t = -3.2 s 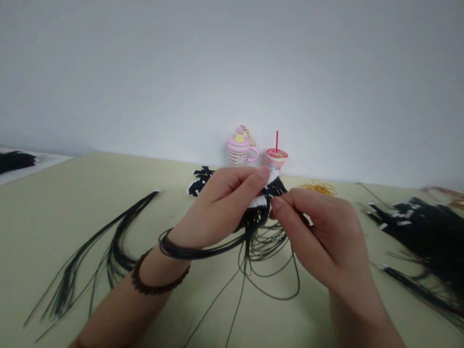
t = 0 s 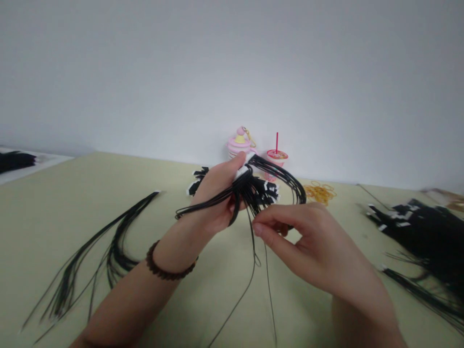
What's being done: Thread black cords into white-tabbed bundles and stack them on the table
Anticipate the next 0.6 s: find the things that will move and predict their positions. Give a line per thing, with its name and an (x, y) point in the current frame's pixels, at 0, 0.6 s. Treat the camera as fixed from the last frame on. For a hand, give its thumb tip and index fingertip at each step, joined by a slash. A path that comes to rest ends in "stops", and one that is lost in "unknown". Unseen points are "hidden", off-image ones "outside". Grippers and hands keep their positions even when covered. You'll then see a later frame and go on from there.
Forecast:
black cord bundle with white tabs: (249, 191) (243, 185)
left hand: (246, 156)/(258, 166) (236, 147)/(247, 162)
right hand: (264, 229)/(260, 243) (250, 251)/(249, 251)

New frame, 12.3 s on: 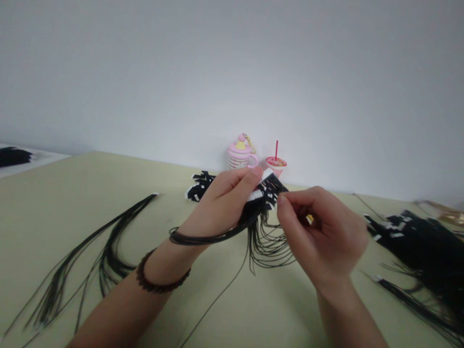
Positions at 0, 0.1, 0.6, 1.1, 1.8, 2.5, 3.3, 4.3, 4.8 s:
black cord bundle with white tabs: (257, 209) (256, 208) (257, 212) (258, 214) (257, 213) (246, 193) (247, 196) (236, 187) (243, 191)
left hand: (264, 174)/(260, 198) (263, 173)/(259, 197) (266, 174)/(257, 201) (267, 175)/(258, 202) (267, 176)/(260, 200) (246, 160)/(253, 172) (242, 159)/(248, 174) (222, 152)/(225, 165) (233, 153)/(238, 168)
right hand: (287, 199)/(285, 211) (287, 200)/(286, 212) (285, 201)/(285, 211) (285, 204)/(283, 214) (278, 200)/(276, 206) (251, 233)/(253, 229) (248, 235)/(247, 237) unknown

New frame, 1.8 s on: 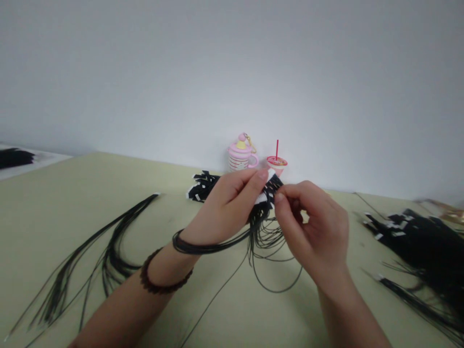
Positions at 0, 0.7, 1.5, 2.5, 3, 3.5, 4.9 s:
black cord bundle with white tabs: (259, 212) (248, 192) (249, 195) (237, 186) (244, 191) (255, 204) (261, 214)
left hand: (269, 175)/(262, 199) (247, 159)/(255, 172) (243, 159)/(250, 173) (224, 151)/(226, 165) (235, 152)/(240, 167) (259, 162)/(262, 185) (270, 177)/(260, 203)
right hand: (280, 199)/(278, 205) (254, 232)/(256, 228) (250, 234)/(250, 236) unknown

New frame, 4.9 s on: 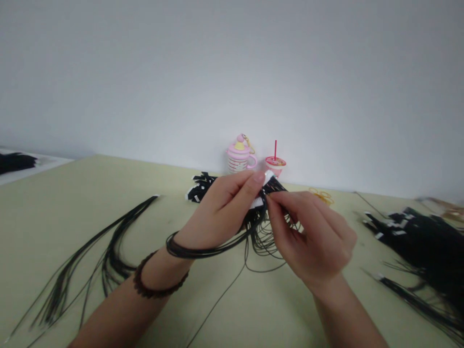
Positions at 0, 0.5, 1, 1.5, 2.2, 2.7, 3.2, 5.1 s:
black cord bundle with white tabs: (255, 215) (256, 214) (249, 207) (252, 214) (255, 221) (255, 223) (237, 195) (244, 192)
left hand: (264, 178)/(255, 204) (262, 176)/(259, 198) (252, 167)/(253, 195) (258, 175)/(260, 197) (265, 182)/(255, 208) (267, 185)/(254, 210) (238, 153)/(240, 180) (242, 155)/(245, 178)
right hand: (273, 202)/(269, 202) (276, 201)/(269, 206) (277, 203)/(273, 206) (272, 206)/(270, 210) (271, 206)/(269, 209) (270, 205)/(268, 206) (275, 200)/(272, 187) (295, 202)/(298, 196)

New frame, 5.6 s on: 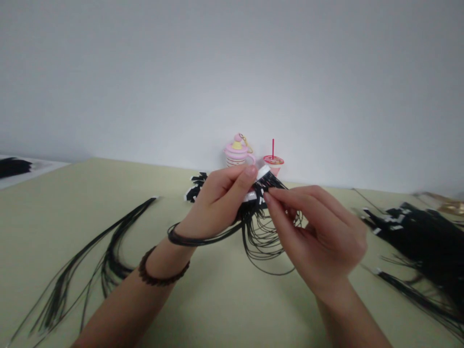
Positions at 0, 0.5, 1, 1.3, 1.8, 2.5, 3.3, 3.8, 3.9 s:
left hand: (256, 170)/(248, 198) (260, 175)/(248, 200) (262, 176)/(252, 200) (263, 176)/(251, 201) (258, 172)/(247, 198) (260, 173)/(248, 198) (263, 177)/(254, 201) (265, 178)/(254, 203) (266, 181)/(253, 205)
right hand: (276, 199)/(270, 194) (271, 200)/(267, 196) (271, 196)/(268, 193) (271, 196)/(267, 196) (268, 193)/(267, 193) (270, 192)/(268, 192) (268, 191)/(266, 193) (267, 192)/(266, 193) (266, 193)/(271, 174)

